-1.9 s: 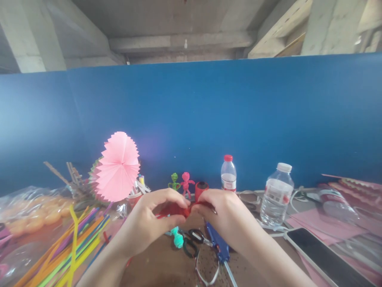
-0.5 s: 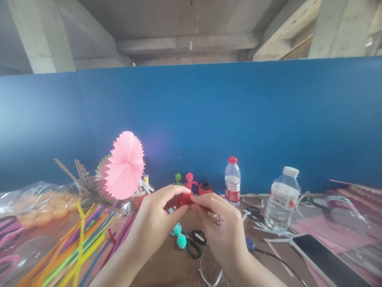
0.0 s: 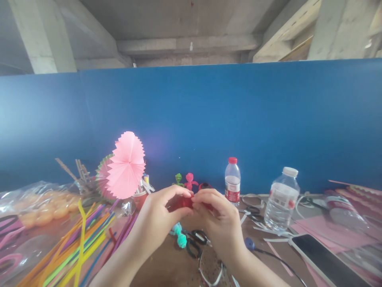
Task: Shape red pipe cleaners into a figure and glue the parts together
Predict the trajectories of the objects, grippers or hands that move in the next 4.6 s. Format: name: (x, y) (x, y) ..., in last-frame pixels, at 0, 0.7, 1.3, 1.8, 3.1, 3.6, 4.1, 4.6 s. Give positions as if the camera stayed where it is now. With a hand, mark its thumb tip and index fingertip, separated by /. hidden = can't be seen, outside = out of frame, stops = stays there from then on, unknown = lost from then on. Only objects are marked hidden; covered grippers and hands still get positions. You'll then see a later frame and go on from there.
red pipe cleaner figure: (184, 203) (190, 204) (191, 204) (193, 203) (195, 206) (195, 210) stops
left hand: (192, 208)/(192, 198) (192, 200)/(192, 195) (195, 200)/(193, 190) (196, 199)/(194, 194) (182, 209)/(194, 196) (191, 220)/(198, 201) (189, 216)/(194, 203) (189, 212)/(194, 201)
right hand: (197, 202)/(192, 207) (198, 201)/(193, 200) (200, 201)/(193, 201) (202, 199)/(199, 198) (196, 214)/(198, 195) (196, 220)/(198, 198) (199, 222)/(197, 200) (197, 219)/(194, 199)

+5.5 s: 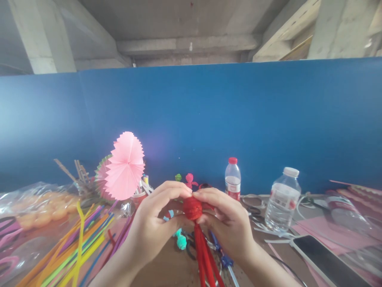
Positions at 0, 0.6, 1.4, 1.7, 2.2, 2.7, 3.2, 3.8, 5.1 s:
red pipe cleaner figure: (193, 210) (191, 204) (191, 205) (192, 209) (193, 212) (194, 205) (194, 203) (194, 199) (192, 206)
left hand: (189, 214)/(191, 200) (192, 211)/(192, 194) (192, 209)/(193, 197) (184, 213)/(198, 205) (192, 219)/(196, 207) (191, 211)/(195, 196) (193, 204)/(195, 193) (191, 198)/(196, 190) (193, 214)/(196, 202)
right hand: (197, 221)/(194, 198) (199, 209)/(198, 196) (210, 196)/(201, 197) (204, 205)/(197, 203) (206, 210)/(200, 215) (211, 203)/(209, 205) (207, 203)/(208, 203) (204, 203)/(206, 203) (204, 209)/(203, 210)

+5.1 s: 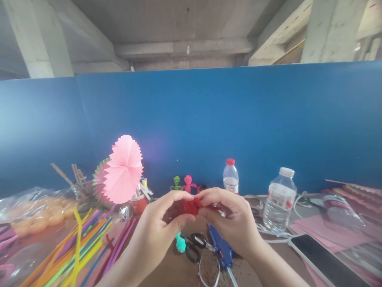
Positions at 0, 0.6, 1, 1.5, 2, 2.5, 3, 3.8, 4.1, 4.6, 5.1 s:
red pipe cleaner figure: (190, 207) (189, 206) (193, 208) (190, 208) (189, 207) (193, 205) (188, 208) (191, 208) (188, 210) (188, 211) (188, 222)
left hand: (191, 215)/(195, 204) (188, 214)/(185, 202) (187, 217)/(192, 204) (190, 215)/(191, 203) (191, 213)/(192, 202) (185, 212)/(195, 202) (186, 213)/(190, 201) (190, 216)/(193, 209) (186, 212)/(190, 206) (184, 215)/(191, 206) (190, 225)/(188, 214)
right hand: (202, 210)/(201, 211) (202, 205)/(203, 210) (204, 207)/(201, 209) (195, 209)/(191, 200) (198, 208)/(196, 206) (198, 204)/(194, 205) (201, 207)/(195, 206) (199, 206)/(195, 204) (198, 209)/(191, 207) (200, 212)/(198, 213) (204, 220)/(196, 228)

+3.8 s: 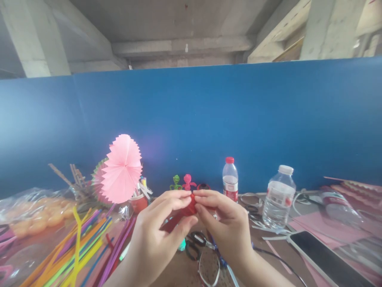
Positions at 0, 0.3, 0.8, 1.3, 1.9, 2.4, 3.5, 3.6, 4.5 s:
red pipe cleaner figure: (189, 207) (187, 209) (186, 210) (186, 221) (195, 231) (192, 215) (191, 204) (191, 205) (187, 214)
left hand: (189, 215)/(191, 208) (184, 211)/(189, 205) (183, 214)/(190, 205) (188, 224)/(186, 213) (194, 222)/(196, 218) (192, 214)/(192, 210) (184, 215)/(196, 213) (184, 215)/(196, 214) (189, 218)/(187, 211)
right hand: (198, 205)/(194, 203) (197, 208)/(190, 207) (199, 211)/(196, 212) (202, 219)/(194, 227) (206, 215)/(200, 231) (207, 212)/(197, 210) (197, 213)/(190, 205) (196, 213)/(190, 204) (198, 214)/(185, 214)

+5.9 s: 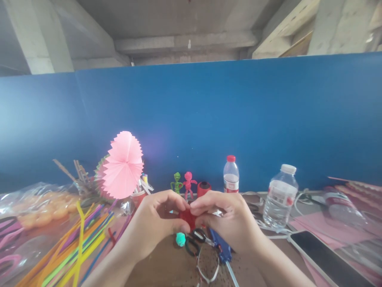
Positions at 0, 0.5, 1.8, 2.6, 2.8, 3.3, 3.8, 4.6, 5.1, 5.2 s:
red pipe cleaner figure: (187, 218) (190, 219) (191, 209) (189, 208) (191, 208) (188, 212) (188, 213) (187, 208) (181, 235) (178, 263)
left hand: (193, 227)/(185, 213) (188, 213)/(186, 208) (184, 218)/(195, 217) (183, 221)/(195, 221) (183, 216)/(194, 211) (189, 217)/(191, 209) (190, 215)/(188, 198) (185, 203)/(183, 201) (186, 233)/(179, 220) (184, 261)/(178, 243)
right hand: (196, 218)/(192, 210) (201, 210)/(192, 208) (208, 209)/(198, 206) (202, 217)/(200, 204) (203, 214)/(197, 204) (196, 215)/(197, 204) (204, 207)/(193, 206) (212, 197)/(212, 187) (186, 237)/(181, 224) (187, 262)/(182, 247)

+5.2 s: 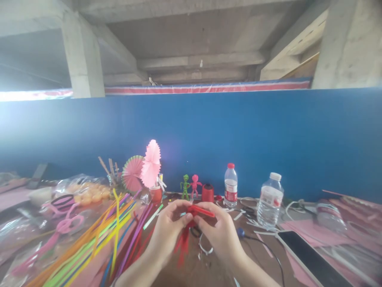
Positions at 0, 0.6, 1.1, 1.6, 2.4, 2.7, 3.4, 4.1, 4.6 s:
red pipe cleaner figure: (191, 214) (186, 270) (192, 252) (197, 208) (197, 216) (196, 216) (196, 217) (194, 221) (197, 218)
left hand: (194, 212)/(191, 205) (182, 253)/(182, 257) (193, 253)/(192, 244) (196, 214)/(194, 205) (194, 222)/(198, 217) (193, 221)/(196, 215) (196, 219)/(196, 214) (195, 219)/(194, 216) (197, 221)/(193, 217)
right hand: (196, 214)/(193, 208) (196, 271)/(185, 257) (199, 260)/(196, 247) (206, 210)/(208, 204) (198, 218)/(197, 209) (199, 223)/(194, 211) (199, 223)/(193, 211) (197, 224)/(193, 213) (199, 228)/(195, 209)

